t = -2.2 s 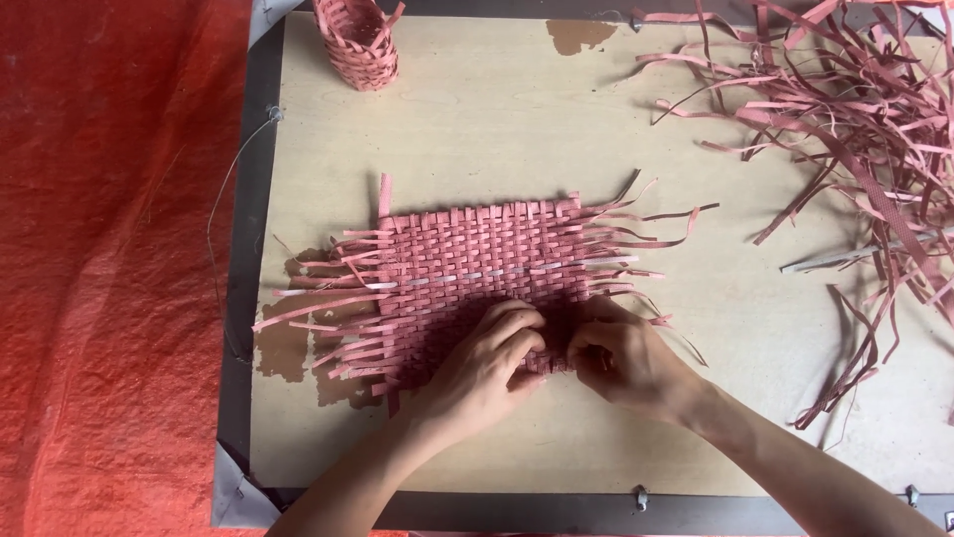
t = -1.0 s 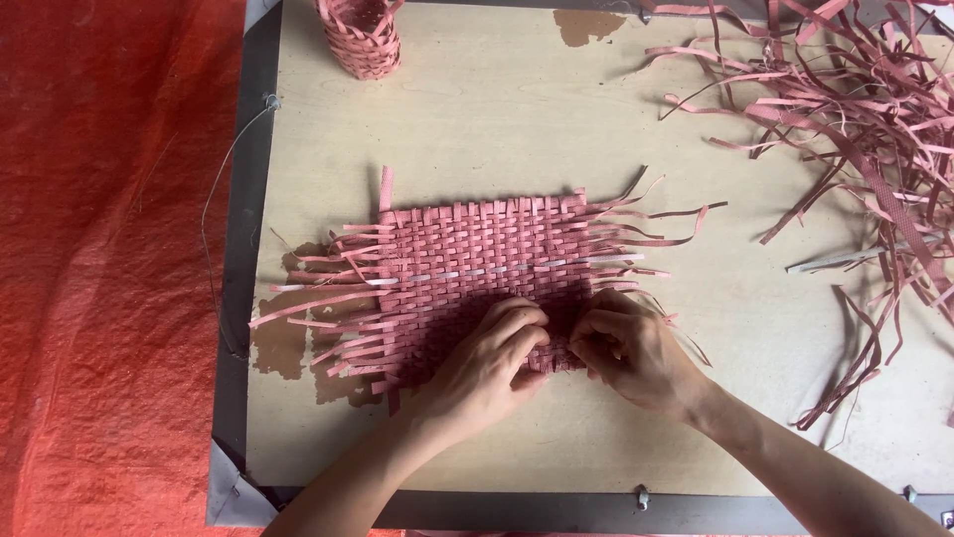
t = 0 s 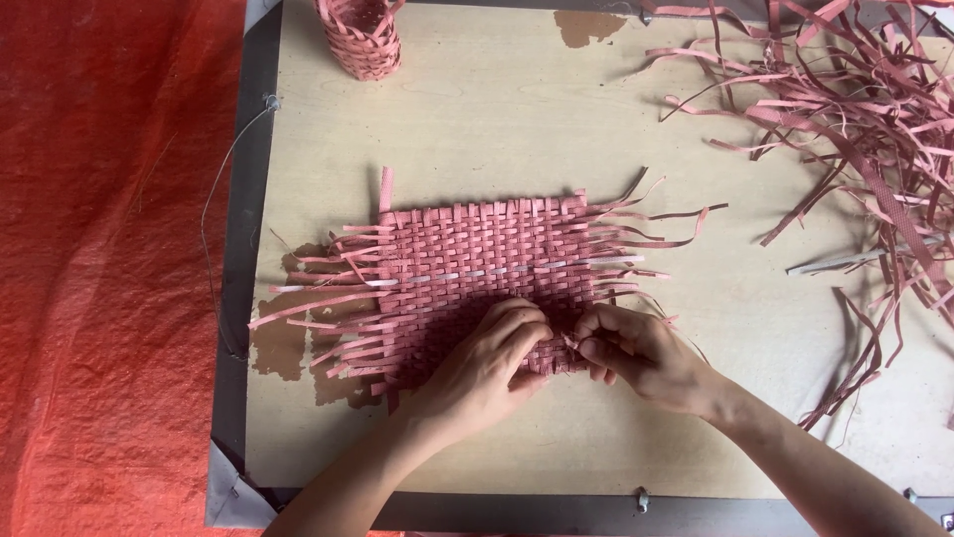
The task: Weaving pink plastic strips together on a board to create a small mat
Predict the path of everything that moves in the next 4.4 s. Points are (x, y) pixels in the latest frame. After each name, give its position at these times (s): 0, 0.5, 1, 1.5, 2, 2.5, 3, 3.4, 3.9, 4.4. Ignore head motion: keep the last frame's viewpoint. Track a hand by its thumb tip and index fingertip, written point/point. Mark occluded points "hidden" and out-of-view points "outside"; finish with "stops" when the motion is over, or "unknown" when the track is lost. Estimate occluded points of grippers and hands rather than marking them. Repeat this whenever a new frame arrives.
left hand: (543, 378)/(545, 336) (549, 382)/(547, 332) (546, 365)/(534, 357) (547, 362)/(539, 360) (546, 365)/(538, 370) (557, 371)/(543, 370) (576, 367)/(565, 358) (567, 357)/(560, 354) (532, 361)/(544, 352) (535, 362)/(550, 342)
right hand: (588, 348)/(578, 352) (563, 355)/(563, 368) (604, 326)/(595, 341) (586, 368)/(584, 340) (603, 369)/(597, 343) (611, 368)/(590, 346) (606, 373)/(596, 350) (610, 380)/(589, 349) (606, 380)/(597, 343) (630, 378)/(634, 334)

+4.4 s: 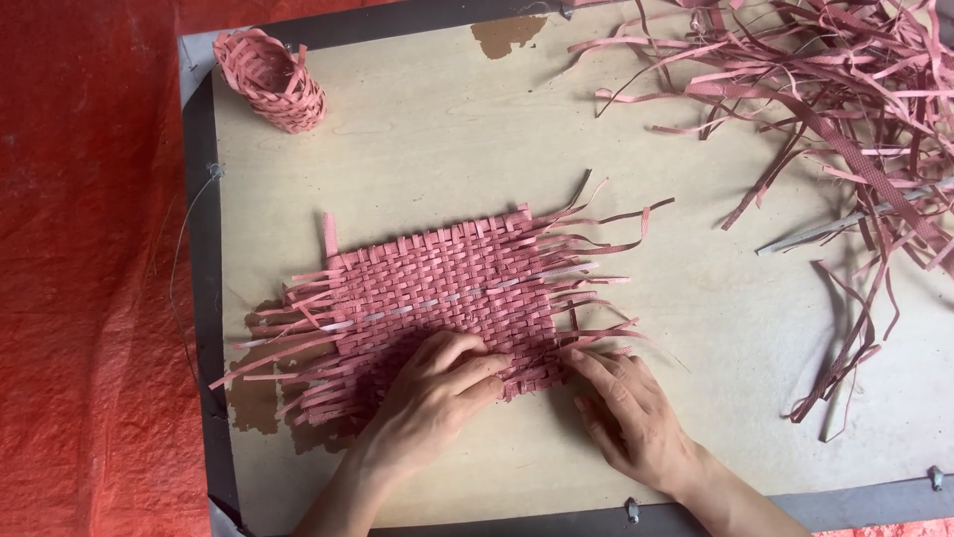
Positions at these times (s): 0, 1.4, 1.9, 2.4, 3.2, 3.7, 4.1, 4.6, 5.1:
left hand: (492, 392)/(503, 371) (515, 384)/(507, 374) (527, 408)/(515, 378) (523, 404)/(528, 390) (548, 390)/(546, 384) (536, 385)/(538, 376) (540, 408)/(544, 401) (558, 386)/(554, 371) (561, 382)/(555, 383)
right hand: (586, 399)/(576, 357) (560, 388)/(557, 364) (551, 385)/(549, 357) (559, 387)/(552, 358) (565, 389)/(549, 380) (556, 399)/(539, 393) (545, 389)/(537, 391) (564, 367)/(553, 365) (566, 372)/(546, 381)

